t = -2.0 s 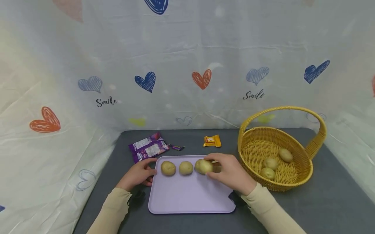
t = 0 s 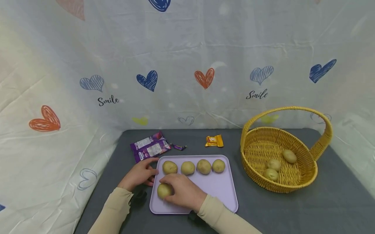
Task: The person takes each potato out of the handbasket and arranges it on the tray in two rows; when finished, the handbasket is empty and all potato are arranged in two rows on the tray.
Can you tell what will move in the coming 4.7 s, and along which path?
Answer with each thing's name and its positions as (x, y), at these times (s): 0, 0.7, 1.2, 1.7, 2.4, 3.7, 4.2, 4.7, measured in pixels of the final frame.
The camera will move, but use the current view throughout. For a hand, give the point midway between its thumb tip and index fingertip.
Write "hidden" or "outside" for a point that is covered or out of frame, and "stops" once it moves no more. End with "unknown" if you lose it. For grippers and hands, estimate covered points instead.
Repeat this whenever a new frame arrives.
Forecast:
yellow potato: (289, 156) (289, 156) (289, 156) (289, 156) (290, 155) (288, 156) (263, 159) (212, 167)
right hand: (161, 190) (165, 186) (231, 166) (286, 157) (287, 155) (283, 155) (259, 159) (209, 168)

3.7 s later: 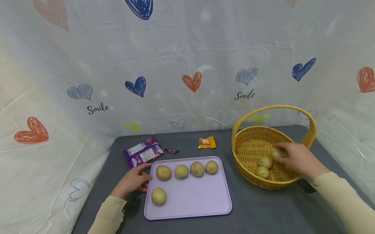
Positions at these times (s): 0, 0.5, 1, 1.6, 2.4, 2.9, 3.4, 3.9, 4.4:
yellow potato: (277, 153) (253, 157) (204, 169) (178, 190) (178, 193) stops
right hand: (273, 152) (249, 158) (201, 170) (176, 191) (175, 194) (175, 195) (174, 195) (174, 194) (178, 190)

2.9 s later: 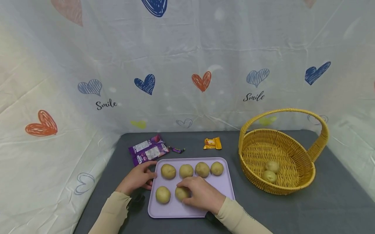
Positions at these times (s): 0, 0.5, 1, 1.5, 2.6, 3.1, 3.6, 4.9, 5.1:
yellow potato: (272, 167) (272, 167) (272, 167) (272, 167) (273, 166) (274, 166) (273, 167) (228, 168) (214, 178)
right hand: (180, 194) (179, 195) (179, 194) (183, 190) (269, 160) (272, 168) (270, 168) (225, 170) (211, 179)

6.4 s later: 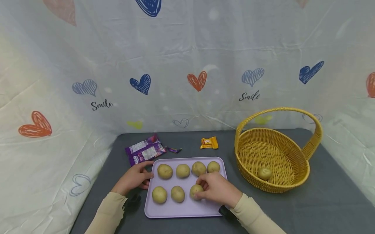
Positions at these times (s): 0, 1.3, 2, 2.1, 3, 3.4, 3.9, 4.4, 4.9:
yellow potato: (265, 174) (265, 174) (265, 174) (265, 174) (265, 174) (265, 173) (266, 173) (265, 173) (254, 159)
right hand: (195, 193) (193, 191) (195, 193) (195, 193) (258, 166) (262, 167) (264, 170) (264, 172) (249, 160)

